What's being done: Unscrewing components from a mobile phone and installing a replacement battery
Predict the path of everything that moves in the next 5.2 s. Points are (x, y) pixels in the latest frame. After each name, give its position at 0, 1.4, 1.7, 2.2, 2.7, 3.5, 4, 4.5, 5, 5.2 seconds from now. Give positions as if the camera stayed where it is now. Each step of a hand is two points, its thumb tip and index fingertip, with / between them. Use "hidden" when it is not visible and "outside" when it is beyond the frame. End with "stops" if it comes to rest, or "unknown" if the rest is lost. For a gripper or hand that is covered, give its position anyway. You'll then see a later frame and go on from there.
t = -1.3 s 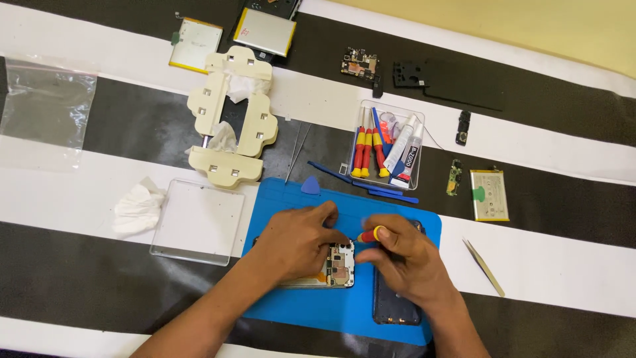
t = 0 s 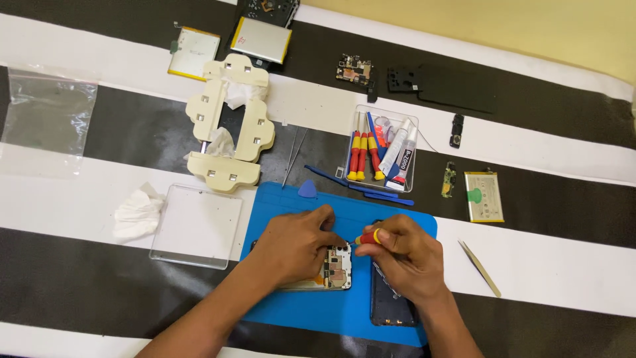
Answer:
red and yellow screwdriver: (367, 239) (371, 241) (373, 238) (368, 242) (376, 234) (373, 236) (374, 236) (374, 235) (376, 229) (379, 228)
left hand: (326, 243)/(346, 245) (328, 245)/(345, 242) (328, 243)/(346, 242) (319, 232)/(337, 222) (318, 224)/(332, 213) (317, 224)/(331, 212) (319, 225)/(332, 213) (319, 227)/(332, 215) stops
right hand: (361, 252)/(378, 237) (371, 248)/(392, 250) (392, 237)/(395, 248) (358, 260)/(396, 257) (376, 244)/(399, 232) (375, 251)/(392, 232) (384, 245)/(393, 231) (377, 247)/(394, 231) (381, 242)/(397, 218) (385, 238)/(400, 217)

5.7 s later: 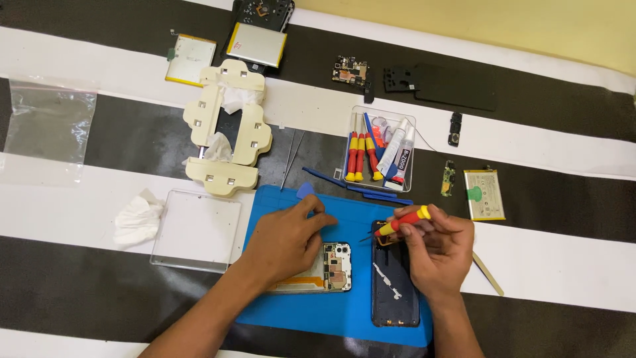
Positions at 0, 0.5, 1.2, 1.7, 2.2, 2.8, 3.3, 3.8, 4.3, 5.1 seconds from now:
red and yellow screwdriver: (396, 225) (394, 225) (398, 275) (388, 281) (374, 285) (365, 287) (367, 284) (376, 277) (387, 267) (390, 264)
right hand: (406, 229)/(431, 215) (405, 227)/(430, 212) (405, 281)/(433, 270) (395, 287)/(422, 270) (379, 293)/(401, 269) (368, 298)/(388, 273) (371, 294)/(393, 273) (382, 284)/(407, 258) (393, 274)/(423, 258) (396, 272)/(427, 266)

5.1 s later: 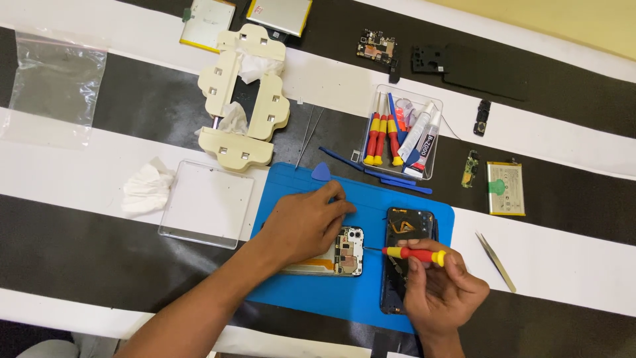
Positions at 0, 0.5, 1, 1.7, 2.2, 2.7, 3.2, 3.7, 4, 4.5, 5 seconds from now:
red and yellow screwdriver: (407, 253) (404, 251) (407, 251) (446, 245) (455, 247) (486, 249) (485, 247) (481, 263) (444, 289) (440, 288) (450, 289)
left hand: (345, 216)/(353, 210) (345, 219)/(353, 212) (353, 231)/(360, 227) (369, 250)/(363, 241) (372, 247)/(367, 242) (400, 261)/(394, 256) (388, 275)/(393, 268) (392, 253)/(392, 245) (385, 237)/(383, 231) (384, 236)/(383, 230) (387, 245)/(386, 237)
right hand: (412, 261)/(449, 258) (409, 258)/(444, 250) (412, 257)/(450, 254) (456, 250)/(493, 254) (468, 252)/(502, 255) (500, 254)/(539, 264) (500, 253)/(538, 260) (494, 265)/(536, 274) (449, 296)/(487, 290) (446, 293)/(482, 291) (458, 292)/(497, 295)

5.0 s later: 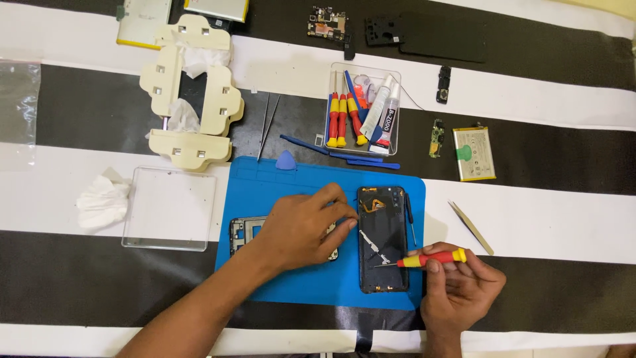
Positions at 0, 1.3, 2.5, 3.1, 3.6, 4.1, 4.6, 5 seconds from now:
red and yellow screwdriver: (424, 260) (378, 197) (397, 185) (396, 187) (407, 184) (399, 191) (395, 192) (393, 194)
left hand: (355, 224)/(355, 216) (314, 197)/(322, 189) (338, 221)/(338, 213) (343, 222)/(344, 218) (332, 207)/(332, 205) stops
right hand: (433, 261)/(469, 259) (390, 197)/(412, 175) (412, 182)/(439, 156) (411, 186)/(436, 164) (421, 184)/(450, 166) (412, 192)/(445, 183) (407, 192)/(440, 184) (404, 197)/(440, 191)

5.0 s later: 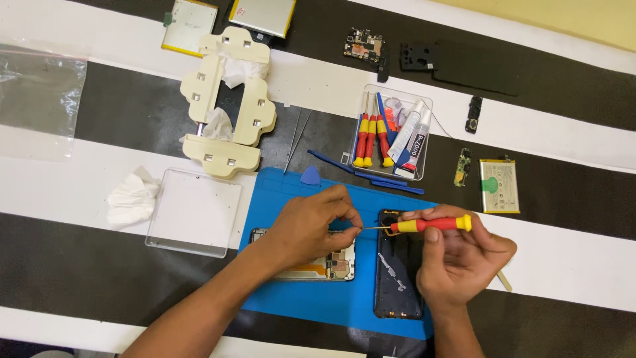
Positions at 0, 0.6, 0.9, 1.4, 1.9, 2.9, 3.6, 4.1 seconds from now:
red and yellow screwdriver: (421, 225) (424, 225) (399, 229) (394, 228) (386, 232) (365, 236) (371, 228) (370, 229)
left hand: (356, 232)/(356, 227) (354, 226)/(362, 209) (347, 218)/(353, 208) (350, 219)/(353, 210) (351, 218)/(353, 211) (347, 212)/(351, 209) stops
right hand: (432, 228)/(471, 229) (433, 226)/(474, 229) (404, 235)/(440, 231) (399, 234)/(431, 231) (392, 238)/(413, 216) (363, 246)/(370, 233) (373, 231)/(369, 238) (369, 236)/(373, 226)

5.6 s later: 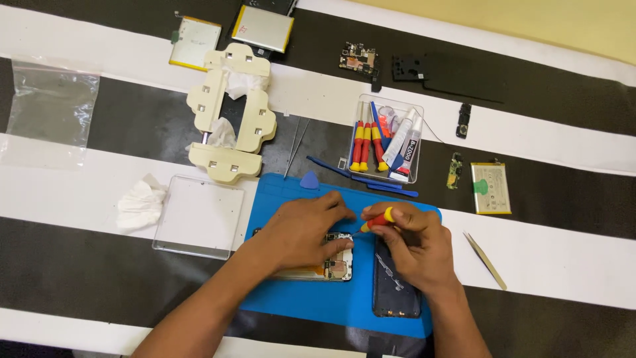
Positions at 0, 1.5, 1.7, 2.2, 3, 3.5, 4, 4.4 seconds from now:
red and yellow screwdriver: (376, 222) (435, 284) (426, 281) (429, 280) (435, 278) stops
left hand: (348, 245)/(346, 220) (328, 283)/(355, 229) (329, 284)/(356, 229) (332, 287)/(361, 230) (379, 283)/(383, 269) (380, 278)/(380, 270) stops
right hand: (374, 224)/(389, 214) (441, 282)/(477, 293) (432, 282)/(466, 286) (436, 281)/(469, 286) (446, 278)/(481, 284) (450, 280)/(483, 285) stops

